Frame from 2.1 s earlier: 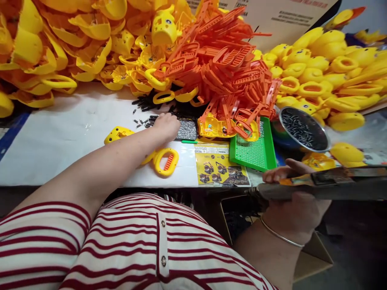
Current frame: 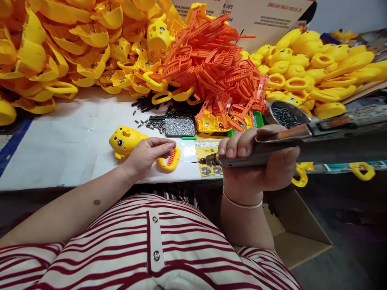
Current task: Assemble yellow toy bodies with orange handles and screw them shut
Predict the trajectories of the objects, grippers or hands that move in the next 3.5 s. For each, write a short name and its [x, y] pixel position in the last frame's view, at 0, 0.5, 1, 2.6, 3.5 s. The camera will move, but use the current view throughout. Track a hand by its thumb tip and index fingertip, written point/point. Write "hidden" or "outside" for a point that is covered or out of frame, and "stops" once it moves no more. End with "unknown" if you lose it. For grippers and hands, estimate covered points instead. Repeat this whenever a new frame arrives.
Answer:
gray electric screwdriver: [296, 147] hidden [250, 137] [242, 127] [213, 110]
left hand: [178, 146]/[174, 146] [173, 155]/[172, 158] [178, 164]/[173, 166] [173, 173]/[175, 154] [175, 173]/[170, 156]
right hand: [295, 146]/[258, 138] [280, 131]/[247, 125] [254, 141]/[225, 131] [207, 138]/[202, 135] [180, 123]/[183, 126]

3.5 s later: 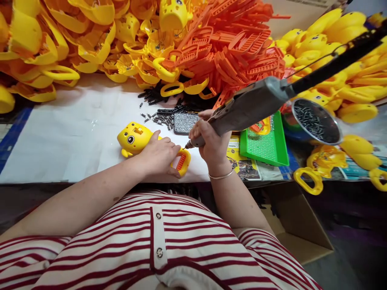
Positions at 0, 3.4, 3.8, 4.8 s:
assembled yellow giraffe toy: [145, 143] [160, 148] [160, 149] [164, 158]
gray electric screwdriver: [241, 110] [230, 152] [223, 148] [217, 104]
left hand: [182, 173]/[177, 154] [160, 157]/[157, 138] [160, 159]/[158, 140] [162, 166]/[161, 151]
right hand: [196, 123]/[196, 124] [173, 156]/[179, 152] [175, 155]/[182, 153] [168, 123]/[179, 128]

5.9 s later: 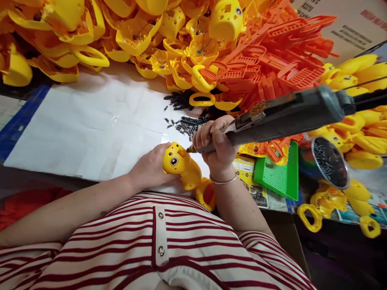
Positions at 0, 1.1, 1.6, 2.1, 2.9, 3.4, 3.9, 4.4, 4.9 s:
assembled yellow giraffe toy: [189, 172] [191, 173] [192, 169] [183, 163] [192, 168] [164, 169] [166, 175] [165, 172] [207, 121]
gray electric screwdriver: [269, 121] [258, 105] [287, 123] [275, 185] [337, 201] [326, 239] stops
left hand: [180, 176]/[172, 145] [184, 175]/[178, 153] [184, 174]/[177, 151] [181, 171]/[173, 141] [181, 170]/[175, 138] [150, 168]/[141, 140] [150, 167]/[147, 165] [141, 166]/[140, 161] [130, 138]/[133, 131]
right hand: [214, 133]/[214, 134] [184, 128]/[189, 128] [222, 131]/[216, 125] [191, 189]/[198, 169] [282, 187]/[252, 162] unknown

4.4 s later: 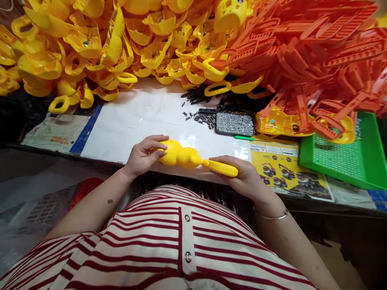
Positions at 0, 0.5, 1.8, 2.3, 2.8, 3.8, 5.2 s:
assembled yellow giraffe toy: [189, 157] [225, 105] hidden hidden hidden hidden hidden
yellow toy half shell with loop: [73, 98] [73, 98] [73, 98] [73, 98] [73, 99] [170, 138] [172, 137]
left hand: [166, 150]/[165, 148] [157, 135]/[159, 131] [164, 132]/[163, 137] [113, 113]/[115, 115] [95, 103]/[88, 111] [122, 125]/[97, 110] [149, 137]/[140, 122]
right hand: [216, 169]/[210, 162] [259, 135]/[237, 129] unknown

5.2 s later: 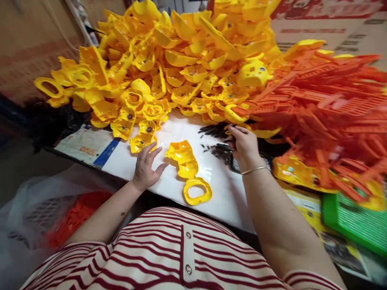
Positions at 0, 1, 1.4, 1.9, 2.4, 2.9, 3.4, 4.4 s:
yellow toy half shell with loop: [188, 169] [188, 169] [188, 169] [196, 170] [196, 170] [196, 171] [196, 179] [196, 177]
small black plastic lever: hidden [176, 156] [185, 158] [203, 178] [203, 179] [204, 180] [187, 149] [189, 148]
small black plastic lever: hidden [210, 167] [208, 167] [213, 150] [203, 153] [200, 156] [199, 154] [199, 152]
left hand: [167, 163]/[161, 149] [184, 162]/[183, 156] [189, 152]/[189, 158] [204, 180]/[202, 183] [203, 180]/[202, 182] [204, 181]/[202, 183] [190, 153]/[193, 152] [187, 144]/[190, 143]

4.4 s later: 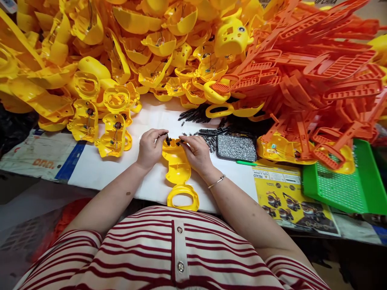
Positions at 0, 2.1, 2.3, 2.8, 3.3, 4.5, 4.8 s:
orange plastic handle: hidden hidden [245, 102] [180, 170] [204, 157] [187, 165] [188, 171]
left hand: [165, 135]/[168, 133] [171, 152]/[165, 134] [161, 143]/[153, 127] [162, 129]/[162, 136] [177, 149]/[165, 125] [177, 155]/[171, 135] [174, 157]/[172, 135]

